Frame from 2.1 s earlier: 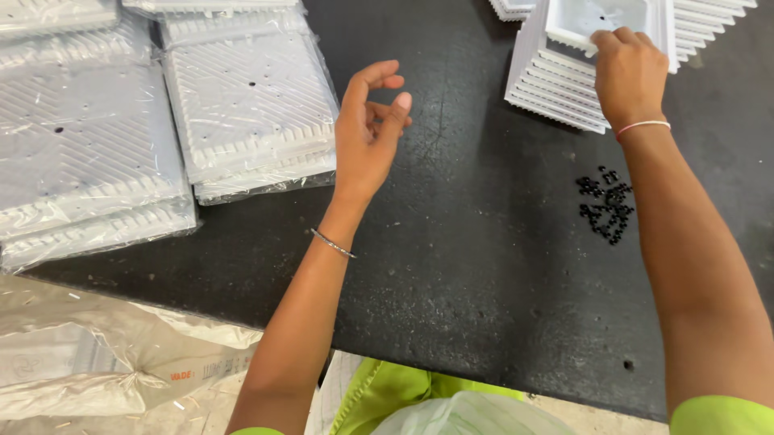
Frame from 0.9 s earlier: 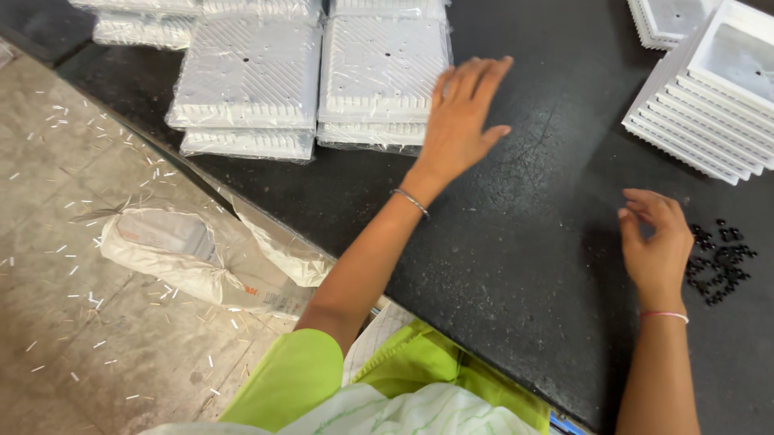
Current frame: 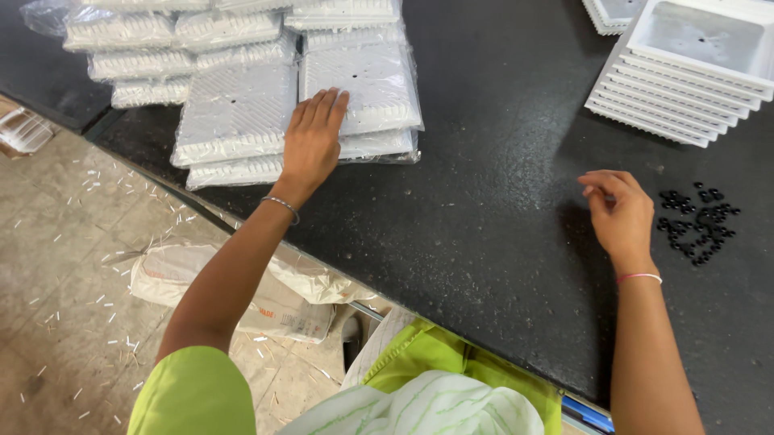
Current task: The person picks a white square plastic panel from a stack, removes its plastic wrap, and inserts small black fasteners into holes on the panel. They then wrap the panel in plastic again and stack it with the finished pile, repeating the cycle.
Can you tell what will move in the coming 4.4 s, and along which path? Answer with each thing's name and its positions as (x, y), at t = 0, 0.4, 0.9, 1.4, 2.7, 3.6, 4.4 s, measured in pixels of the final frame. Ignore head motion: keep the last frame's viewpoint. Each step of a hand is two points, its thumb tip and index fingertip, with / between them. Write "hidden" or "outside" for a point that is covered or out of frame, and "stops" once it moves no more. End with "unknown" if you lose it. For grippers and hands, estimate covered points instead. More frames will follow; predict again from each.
white square ribbed panel: (359, 82) (361, 79) (444, 113) (558, 151) (536, 165) (503, 176) (484, 174)
clear plastic wrap: (360, 85) (362, 82) (445, 116) (554, 154) (533, 166) (496, 176) (484, 177)
left hand: (324, 129)/(343, 92) (338, 132)/(349, 89) (401, 136)/(432, 110) (490, 152)/(480, 102) (562, 158)/(563, 148) (524, 139)/(523, 138) (541, 186)/(544, 172)
right hand: (594, 188)/(584, 179) (588, 187)/(579, 179) (557, 169)/(541, 163) (612, 161)/(578, 152) (568, 175)/(577, 149) (541, 211)/(542, 212) (531, 194)/(529, 200)

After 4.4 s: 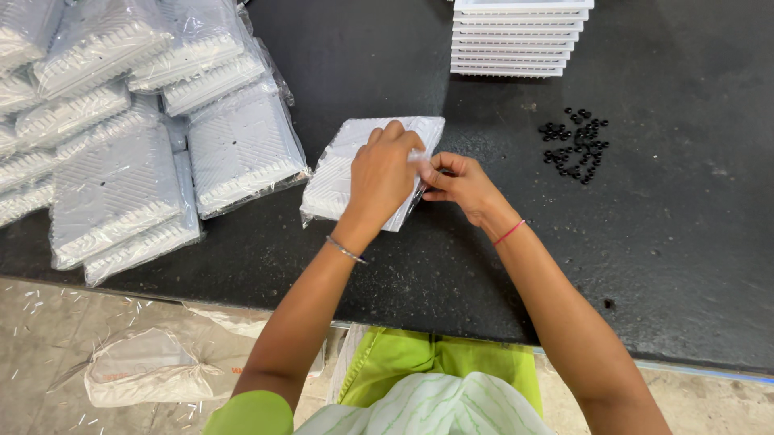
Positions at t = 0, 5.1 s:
white square ribbed panel: (369, 169) (429, 178)
right hand: (425, 171)/(426, 177) (491, 150)/(489, 153)

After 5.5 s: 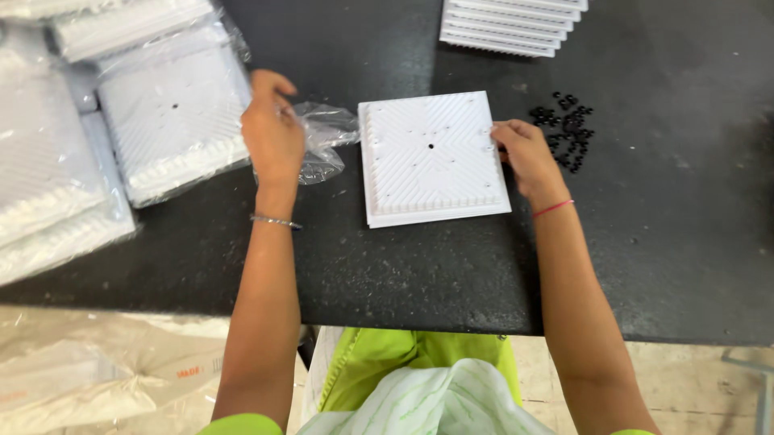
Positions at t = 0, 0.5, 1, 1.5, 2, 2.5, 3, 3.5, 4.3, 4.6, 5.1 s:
clear plastic wrap: (317, 140) (316, 164) (318, 163) (311, 156) (287, 171) stops
left hand: (280, 115)/(284, 94) (321, 131)/(324, 133) (353, 132)/(322, 143) (320, 131)/(326, 120) (344, 118)/(336, 121) (352, 121)/(334, 113) (354, 116)/(338, 105) (359, 118)/(344, 106) (357, 118)/(342, 108) (356, 118)/(343, 108) (344, 127)/(345, 122)
right hand: (493, 129)/(486, 130) (602, 110)/(604, 101) (539, 124)/(541, 116) (529, 128)/(530, 118) (525, 133)/(531, 125) (527, 124)/(533, 116) (448, 145)/(442, 133) (446, 149)/(440, 135) (461, 149)/(441, 139) (468, 154)/(438, 147) (485, 137)/(463, 121)

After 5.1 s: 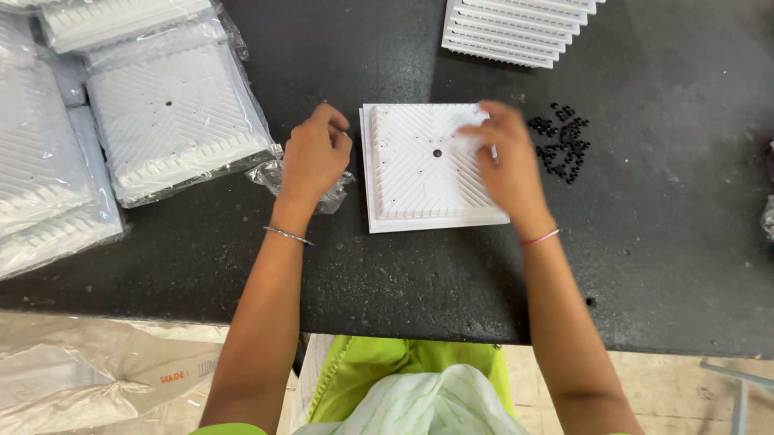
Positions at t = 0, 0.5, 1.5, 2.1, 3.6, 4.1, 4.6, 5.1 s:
white square ribbed panel: (437, 162) (431, 153) (493, 141) outside outside hidden hidden hidden
white square ribbed panel: hidden hidden (372, 149) (372, 149) (372, 149) (407, 143) (420, 148) (425, 149)
small black fastener: (437, 153) (432, 144) (499, 136) hidden hidden hidden hidden hidden
left hand: (344, 134)/(345, 129) (356, 144)/(358, 145) (322, 114)/(329, 98) (323, 113)/(326, 99) (321, 127)/(318, 106) (321, 138)/(332, 112) (337, 150)/(358, 136) (346, 143)/(359, 134)
right hand: (487, 149)/(465, 131) (501, 139)/(486, 139) (555, 123)/(538, 123) outside (533, 60)/(519, 53) (491, 140)/(480, 124) (481, 150)/(468, 135) (487, 150)/(476, 138)

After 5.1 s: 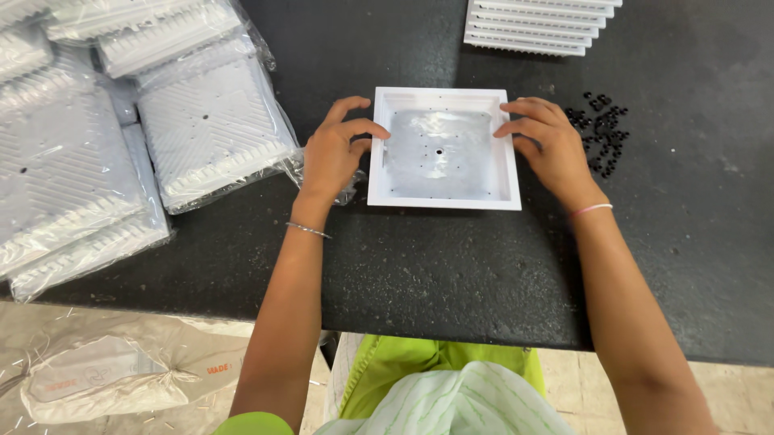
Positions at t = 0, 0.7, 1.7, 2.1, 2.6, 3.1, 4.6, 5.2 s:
white square ribbed panel: (441, 149) (443, 159) (442, 171) (439, 168) (437, 167) (439, 167) (439, 142) outside
small black fastener: hidden hidden hidden (462, 141) (449, 160) (448, 159) (444, 148) hidden
left hand: (370, 145)/(382, 135) (379, 147)/(366, 155) (394, 165)/(372, 168) (403, 164)/(378, 165) (407, 164)/(380, 165) (407, 165)/(381, 164) (376, 132)/(374, 125) (321, 84)/(313, 70)
right hand: (515, 145)/(502, 133) (496, 155)/(489, 158) (564, 116)/(567, 106) (473, 147)/(466, 133) (454, 166)/(446, 154) (463, 161)/(453, 151) (512, 160)/(493, 142) outside

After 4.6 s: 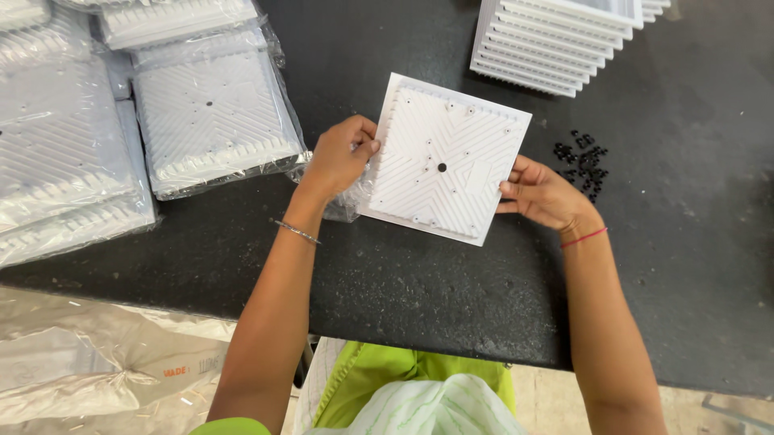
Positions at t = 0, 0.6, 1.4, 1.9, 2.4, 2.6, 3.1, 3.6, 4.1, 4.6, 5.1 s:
white square ribbed panel: (444, 161) outside outside outside stops
clear plastic wrap: (339, 199) (339, 199) (339, 199) (339, 199) (315, 184) (345, 195) (135, 294) hidden hidden hidden hidden
left hand: (377, 143)/(376, 136) (335, 90)/(327, 75) (356, 93)/(354, 89) (394, 119)/(378, 111) (401, 161)/(369, 141) (366, 196)/(364, 170) (129, 301)/(116, 281) (176, 249)/(140, 235) (173, 241)/(163, 242) (204, 294)/(196, 293) (273, 342)/(279, 339)
right hand: (503, 185)/(486, 166) outside (590, 7)/outside (496, 148)/(486, 135) (502, 163)/(493, 158) (503, 163)/(492, 158) (506, 157)/(498, 157) (509, 163)/(498, 166) (503, 175)/(495, 176) (474, 168)/(469, 163) (310, 148)/(322, 156)

